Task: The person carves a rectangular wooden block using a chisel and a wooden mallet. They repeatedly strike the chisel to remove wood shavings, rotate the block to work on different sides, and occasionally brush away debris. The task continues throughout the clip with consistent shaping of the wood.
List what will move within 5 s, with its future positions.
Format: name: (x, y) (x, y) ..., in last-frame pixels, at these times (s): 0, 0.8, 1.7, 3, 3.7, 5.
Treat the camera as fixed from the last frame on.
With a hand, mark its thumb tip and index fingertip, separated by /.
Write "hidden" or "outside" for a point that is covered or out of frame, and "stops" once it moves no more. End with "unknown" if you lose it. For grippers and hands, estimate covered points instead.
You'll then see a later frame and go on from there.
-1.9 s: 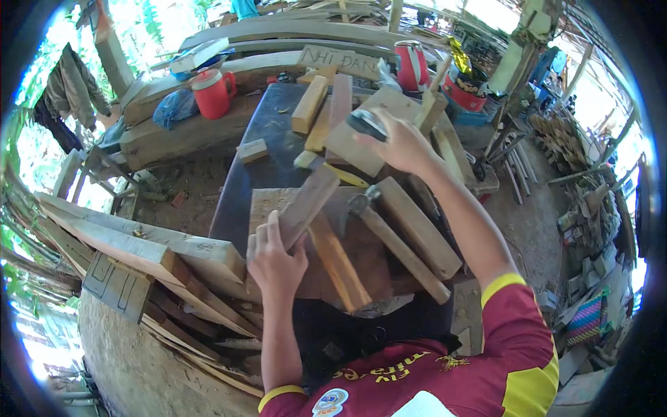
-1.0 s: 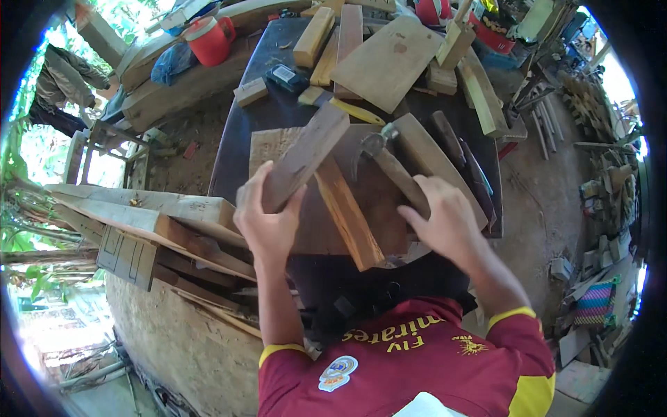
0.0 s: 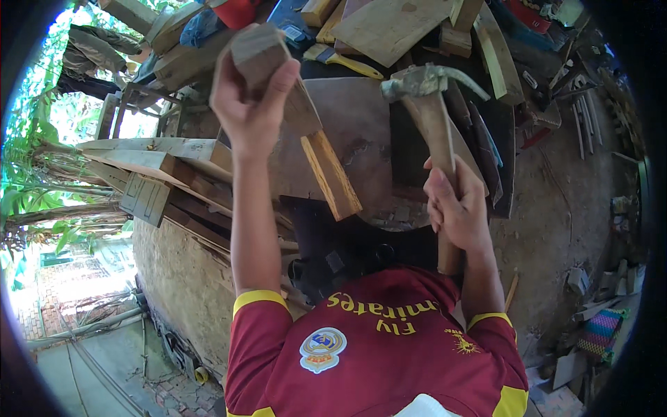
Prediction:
grey-brown wooden block: (279, 83) (273, 82) (265, 78) (245, 98) (236, 202) (300, 193)
claw hammer with wooden handle: (440, 151) (407, 42) (476, 98) (391, 154) (383, 148) (376, 115)
left hand: (295, 62)/(253, 31) (292, 63)/(262, 40) (276, 44)/(262, 28) (247, 69)/(242, 62) (235, 179)/(239, 168) (275, 193)/(272, 164)
right hand: (434, 168)/(425, 169) (335, 18)/(373, 39) outside/(442, 9) (363, 132)/(376, 138) (362, 128)/(382, 106) (339, 243)/(341, 186)

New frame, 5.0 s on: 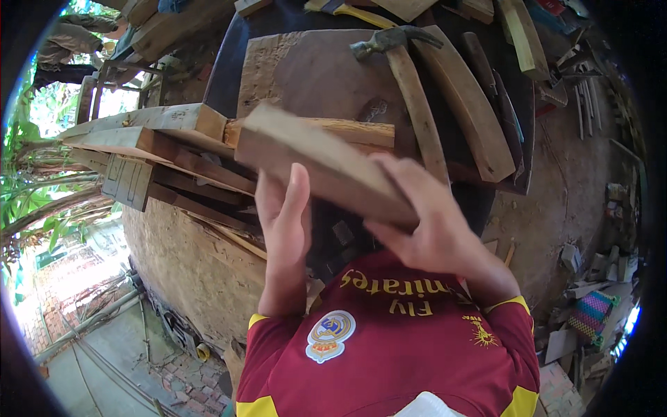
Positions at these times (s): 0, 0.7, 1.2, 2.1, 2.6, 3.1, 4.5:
grey-brown wooden block: (325, 167) (358, 77) (336, 70) stops
orange-brown carved wooden block: (318, 130) (315, 134) (302, 140) (308, 139) stops
long curved pale wooden block (mallet): (466, 102) (466, 102) (466, 102) (588, 205) (557, 210) (539, 189) (532, 178)
chisel with wooden handle: (485, 73) (485, 73) (485, 73) (485, 73) (513, 52) (445, 159) (304, 197)
left hand: (295, 168)/(284, 130) (348, 151)/(341, 119) (327, 157)/(323, 127) (473, 56)/(436, 58) unknown
right hand: (371, 225)/(376, 157) (391, 133)/(403, 81) (425, 112)/(446, 71) (581, 215)/(586, 186) (543, 235)/(552, 190) (517, 227)/(528, 167) (507, 218)/(519, 153)

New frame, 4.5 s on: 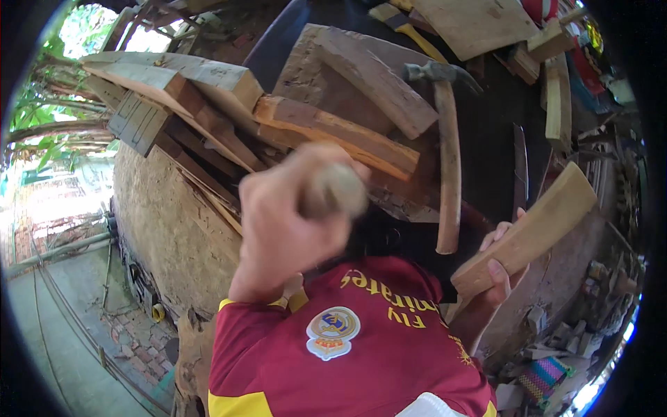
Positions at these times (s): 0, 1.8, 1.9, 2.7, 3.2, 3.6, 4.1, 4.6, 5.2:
orange-brown carved wooden block: (336, 133) (351, 148) (349, 147) (331, 133) (344, 123) (335, 114) stops
long curved pale wooden block (mallet): (526, 234) (504, 221) (504, 220) (502, 213) (507, 225) (513, 220) (527, 231) stops
chisel with wooden handle: (331, 191) (351, 115) (350, 114) (295, 161) (307, 139) (390, 215) (437, 192) (447, 180) (450, 174)
left hand: (349, 187)/(346, 161) (365, 126)/(315, 75) (362, 127)/(317, 78) (298, 165)/(321, 128) (315, 149)/(351, 113) (414, 227)/(441, 202) (484, 197)/(481, 174) (480, 231)/(479, 182) (479, 218)/(482, 175)
right hand: (495, 263)/(521, 208) (468, 254)/(492, 225) (469, 254)/(491, 226) (464, 248)/(495, 219) (470, 254)/(503, 228) (474, 252)/(504, 225) (490, 258)/(520, 229) stops

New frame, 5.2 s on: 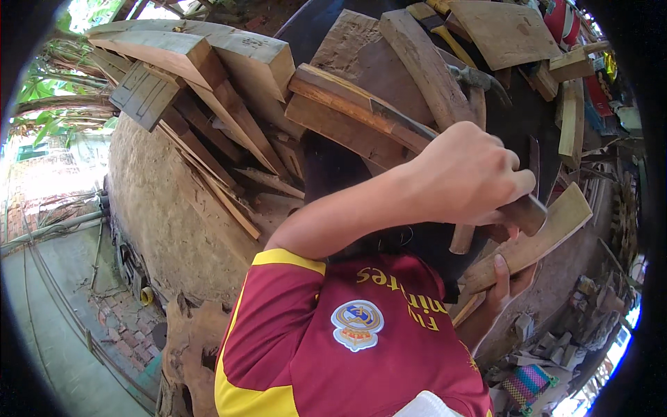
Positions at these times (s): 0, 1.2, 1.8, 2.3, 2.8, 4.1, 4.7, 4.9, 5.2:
long curved pale wooden block (mallet): (532, 240) (600, 276) (582, 235) (585, 237) (612, 186) (574, 107) (582, 206) (591, 213) (597, 217)
chisel with wooden handle: (479, 177) (491, 136) (484, 186) (448, 81) (454, 65) (430, 80) (473, 149) (453, 107) (444, 68)
left hand: (501, 222)/(508, 182) (523, 156)/(516, 135) (496, 219)/(505, 188) (488, 88)/(472, 60) (494, 78)/(476, 46) (477, 96)/(458, 73) (497, 177)/(502, 143) (492, 127)/(482, 91) (486, 71)/(466, 44)
right hand: (501, 259)/(526, 235) (593, 258)/(613, 262) (558, 235)/(598, 239) (557, 240)/(595, 238) unknown

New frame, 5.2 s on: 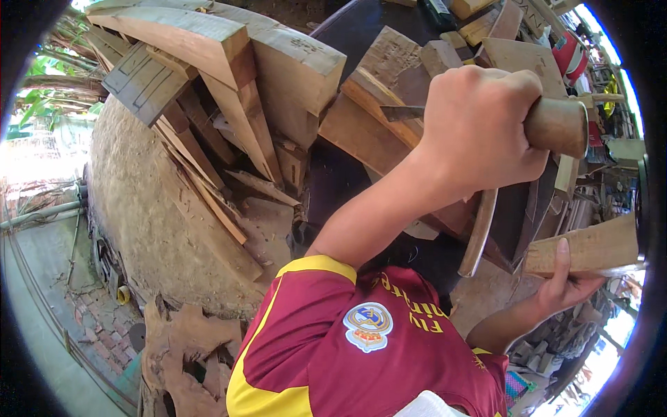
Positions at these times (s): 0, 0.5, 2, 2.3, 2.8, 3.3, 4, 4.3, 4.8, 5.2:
orange-brown carved wooden block: (394, 112) (394, 112) (391, 155) (369, 150) (414, 188) (399, 146) (388, 136) (395, 127) stops
long curved pale wooden block (mallet): (586, 248) (600, 111) (536, 249) (534, 254) (534, 259) (531, 258) (531, 248) (526, 242) (532, 248) (549, 248)
chisel with wooden handle: (495, 120) (489, 100) (385, 120) (381, 114) (400, 188) (385, 151) (363, 184) (371, 173) (490, 255) (526, 217)
left hand: (529, 131)/(521, 105) (516, 99)/(502, 83) (405, 129)/(370, 92) (390, 133)/(373, 93) (413, 192)/(428, 180) (403, 157)/(431, 146) (367, 179)/(419, 159) (375, 172)/(428, 153) (492, 272)/(527, 254) (542, 226)/(559, 206)
right hand: (568, 244)/(604, 246) (585, 170)/(618, 162) (503, 260)/(537, 255) (502, 265)/(532, 261) (506, 269)/(535, 270) (502, 270)/(532, 269) (496, 263)/(531, 257) (491, 262)/(526, 251) (492, 268)/(526, 261) (502, 266)/(537, 259)

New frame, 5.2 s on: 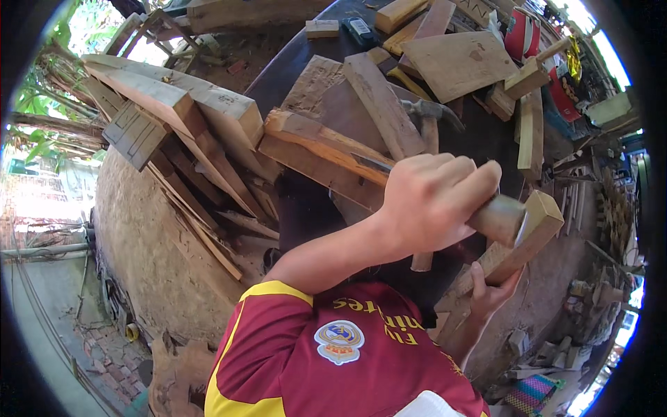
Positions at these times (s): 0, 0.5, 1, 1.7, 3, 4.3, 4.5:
long curved pale wooden block (mallet): (529, 235) (565, 233) (572, 121) (579, 217) (564, 215) (418, 19) (526, 149)
chisel with wooden handle: (453, 198) (420, 147) (421, 130) (434, 136) (269, 105) (320, 60) (326, 58)
left hand: (481, 204)/(489, 174) (446, 151)/(444, 119) (449, 131)/(436, 111) (455, 135)/(450, 120) (306, 79)/(311, 77) (352, 50)/(353, 48) (357, 45)/(356, 47)
right hand: (478, 265)/(518, 250) (528, 255)/(570, 236) (541, 186)/(593, 169) (553, 200)/(595, 208) (518, 226)/(565, 223) (491, 77)/(491, 25) (532, 74)/(549, 41)

